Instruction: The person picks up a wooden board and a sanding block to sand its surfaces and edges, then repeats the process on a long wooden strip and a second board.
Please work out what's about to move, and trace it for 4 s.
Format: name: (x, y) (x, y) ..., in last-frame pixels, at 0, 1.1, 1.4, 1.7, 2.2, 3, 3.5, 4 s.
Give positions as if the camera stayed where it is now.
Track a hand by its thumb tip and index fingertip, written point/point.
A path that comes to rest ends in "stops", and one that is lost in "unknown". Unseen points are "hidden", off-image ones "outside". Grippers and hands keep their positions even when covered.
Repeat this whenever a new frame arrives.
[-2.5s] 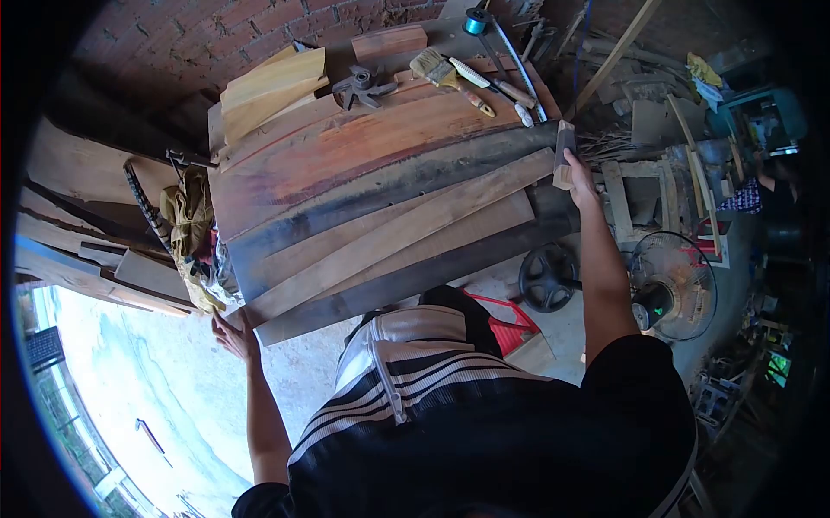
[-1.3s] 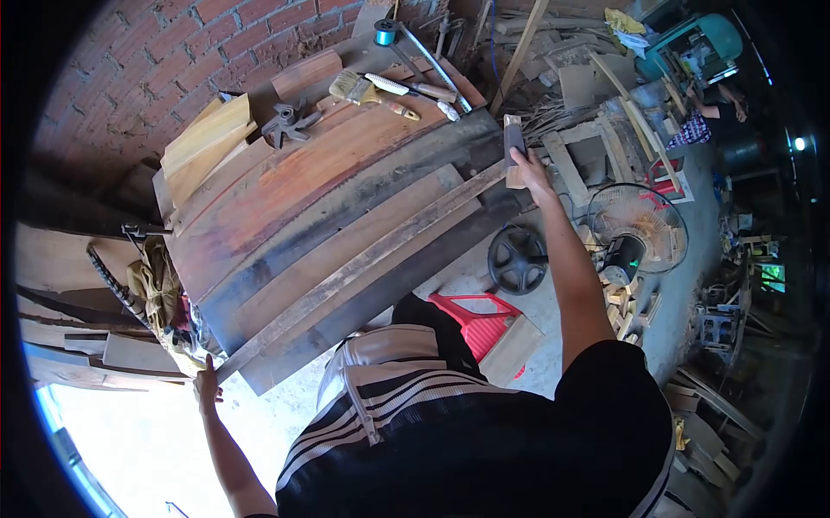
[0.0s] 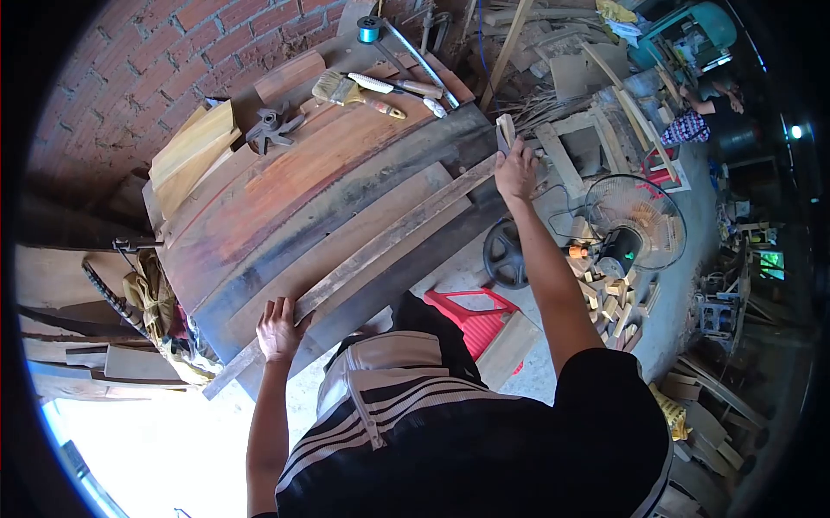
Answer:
long wooden strip: (376, 247) (360, 260) (359, 262) (357, 264) (361, 263) (323, 291) (308, 302) (291, 313)
wooden sanding block: (507, 140) (494, 166) (505, 147) (486, 157) (480, 163) (338, 274) (388, 244) (309, 307)
left hand: (308, 316)/(292, 302) (308, 315)/(290, 306) (307, 316)/(291, 305) (306, 316)/(290, 304) (308, 316)/(290, 304) (309, 314)/(288, 305) (231, 375)/(191, 373) (205, 391)/(203, 384)
right hand: (499, 155)/(521, 138) (495, 166)/(503, 149) (511, 162)/(518, 136) (505, 168)/(495, 147) (501, 169)/(485, 151) (365, 268)/(335, 262) (417, 244)/(383, 230) (337, 300)/(299, 296)

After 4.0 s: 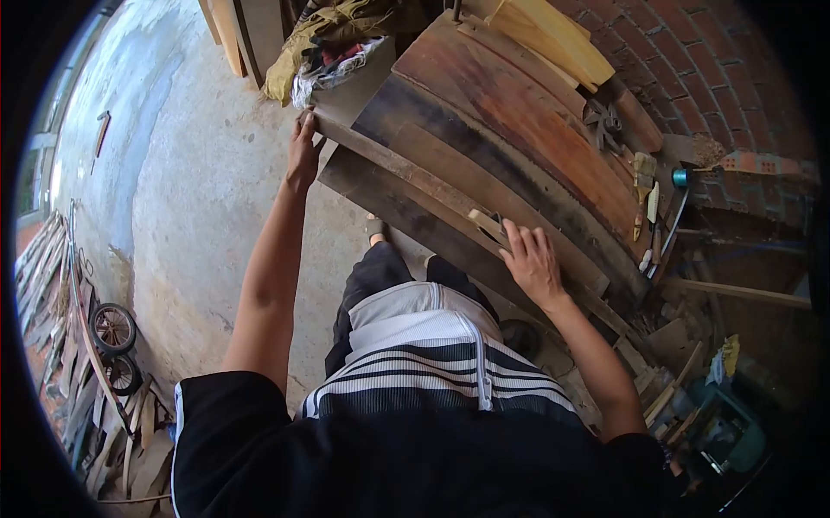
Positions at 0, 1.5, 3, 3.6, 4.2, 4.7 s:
long wooden strip: (447, 194) (413, 172) (402, 173) (445, 192) (511, 238) (523, 249)
wooden sanding block: (492, 228) (391, 166) (376, 164) (430, 174) (477, 215) (545, 257)
left hand: (310, 114)/(312, 107) (306, 123)/(319, 109) (307, 128)/(325, 116) (307, 126)/(320, 121) (368, 162)/(378, 127) (372, 154)/(379, 123)
right hand: (505, 253)/(509, 220) (407, 189)/(397, 150) (392, 188)/(383, 150) (436, 204)/(446, 166) (470, 225)/(477, 197) (552, 279)/(571, 262)

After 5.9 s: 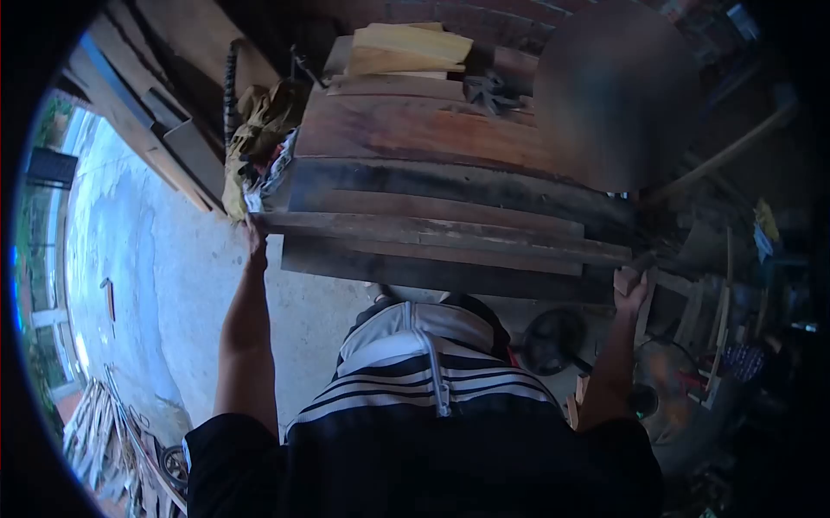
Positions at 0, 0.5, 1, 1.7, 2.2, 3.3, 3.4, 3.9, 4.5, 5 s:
long wooden strip: (434, 233) (449, 231) (456, 231) (428, 227) (408, 225) (360, 221) (359, 222) (343, 219) stops
wooden sanding block: (634, 272) (635, 247) (560, 234) (552, 249) (313, 220) (310, 218) (277, 205) (317, 216) (278, 215) (309, 225)
left hand: (246, 213)/(249, 215) (275, 212)/(270, 200) (279, 216)/(269, 203) (279, 216)/(270, 206) (277, 230)/(271, 209) (276, 237)/(279, 212) (278, 237)/(278, 210) (265, 220)/(274, 202) (271, 229)/(279, 215) (271, 235)/(275, 213)
right hand: (645, 270)/(633, 261) (632, 245)/(647, 239) (566, 251)/(573, 229) (557, 265)/(561, 240) (333, 230)/(320, 206) (324, 230)/(309, 204) (291, 218)/(278, 194) (329, 229)/(318, 204) (292, 225)/(277, 203) (321, 237)/(302, 212)

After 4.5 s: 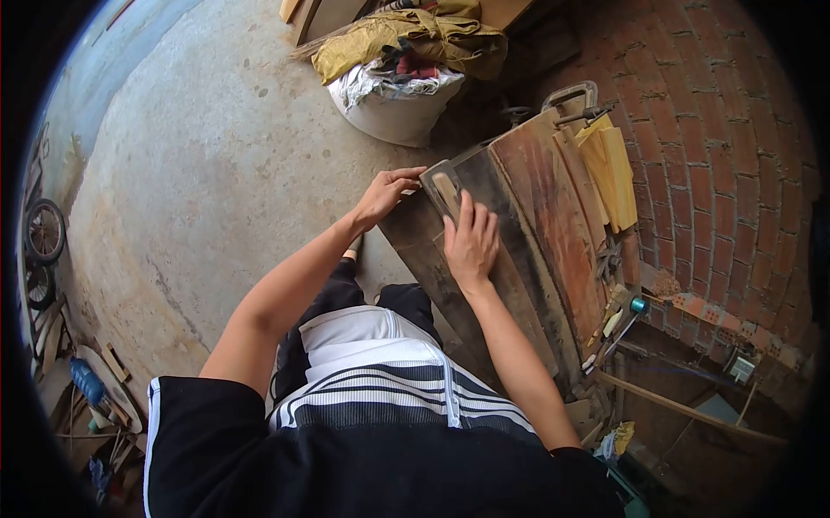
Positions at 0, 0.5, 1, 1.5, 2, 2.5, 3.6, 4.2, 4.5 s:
long wooden strip: (493, 265) (491, 263) (496, 271) (496, 277) (496, 278) (508, 295) (507, 317) (510, 297) (514, 301)
wooden sanding block: (449, 196) (462, 237) (465, 228) (441, 149) (450, 170) (532, 317) (557, 365) (559, 330) (462, 208)
left hand: (410, 180)/(426, 174) (404, 184)/(427, 169) (397, 182)/(422, 170) (402, 180)/(418, 168) (424, 173)/(421, 170) (422, 190)/(454, 151) (413, 213)/(446, 194) (425, 193)/(439, 177) (427, 194)/(438, 175)
right hand: (448, 218)/(467, 192) (457, 253)/(475, 226) (467, 251)/(484, 224) (445, 173)/(466, 148) (447, 192)/(471, 171) (519, 327)/(544, 322) (548, 368)/(563, 373) (548, 340)/(566, 338) (459, 227)/(483, 210)

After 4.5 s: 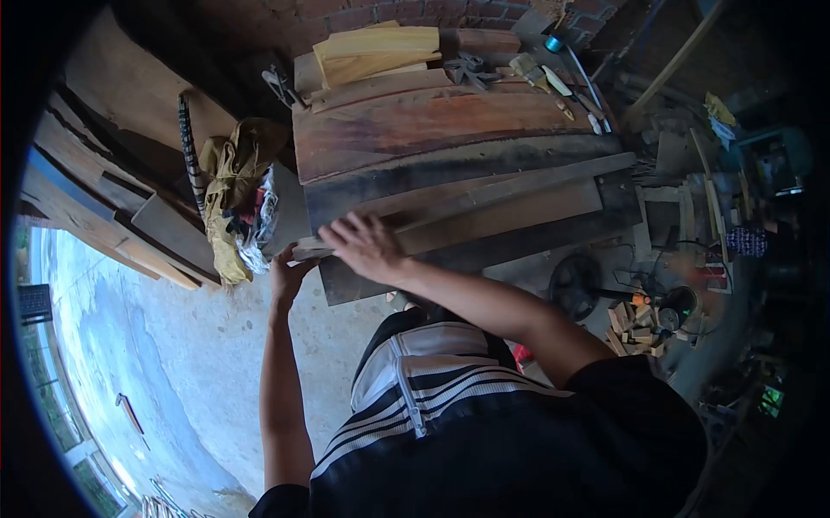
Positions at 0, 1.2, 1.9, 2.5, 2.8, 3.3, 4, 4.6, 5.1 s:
long wooden strip: (460, 201) (453, 218) (450, 223) (479, 213) (469, 216) (485, 211) (521, 202) (527, 201) (528, 200)
wooden sanding block: (318, 245) (493, 223) (489, 210) (348, 252) (539, 184) (387, 237) (569, 168) (615, 160) (621, 159)
left hand: (316, 259)/(305, 243) (309, 281)/(302, 258) (317, 280)/(306, 250) (319, 283)/(306, 248) (321, 281)/(302, 245) (321, 285)/(299, 246) (481, 230)/(477, 191) stops
right hand: (338, 249)/(324, 227) (499, 239)/(507, 211) (502, 226)/(496, 199) (375, 252)/(357, 239) (539, 199)/(541, 177) (404, 246)/(394, 229) (568, 186)/(579, 169) (610, 170)/(624, 159) (617, 170)/(630, 159)

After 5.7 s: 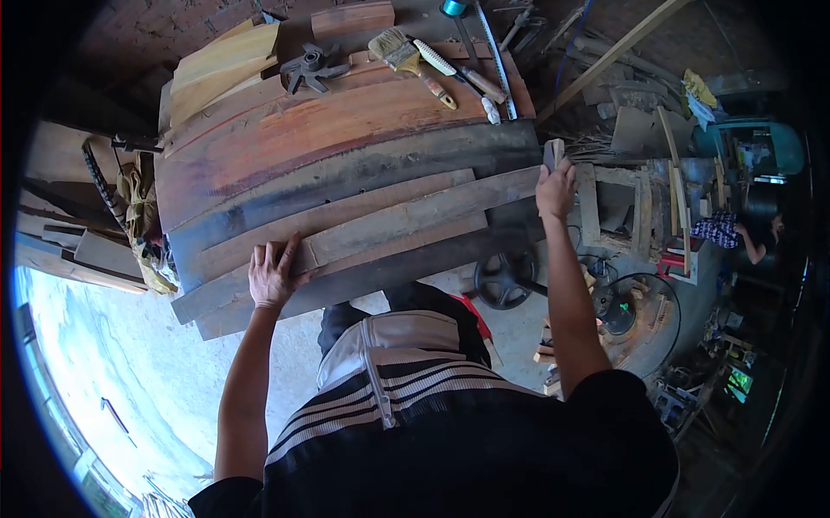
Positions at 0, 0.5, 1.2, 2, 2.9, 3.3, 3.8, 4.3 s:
long wooden strip: (379, 227) (375, 228) (371, 231) (363, 234) (370, 233) (377, 229) (380, 227) (327, 250)
wooden sanding block: (554, 158) (557, 157) (480, 185) (495, 162) (543, 153) (530, 170) (548, 158) (560, 200)
right hand: (544, 167)/(565, 161) (546, 161)/(568, 157) (473, 203)/(495, 180) (486, 177)/(509, 161) (534, 160)/(556, 149) (519, 184)/(541, 172) (537, 169)/(559, 157) (554, 205)/(566, 183)

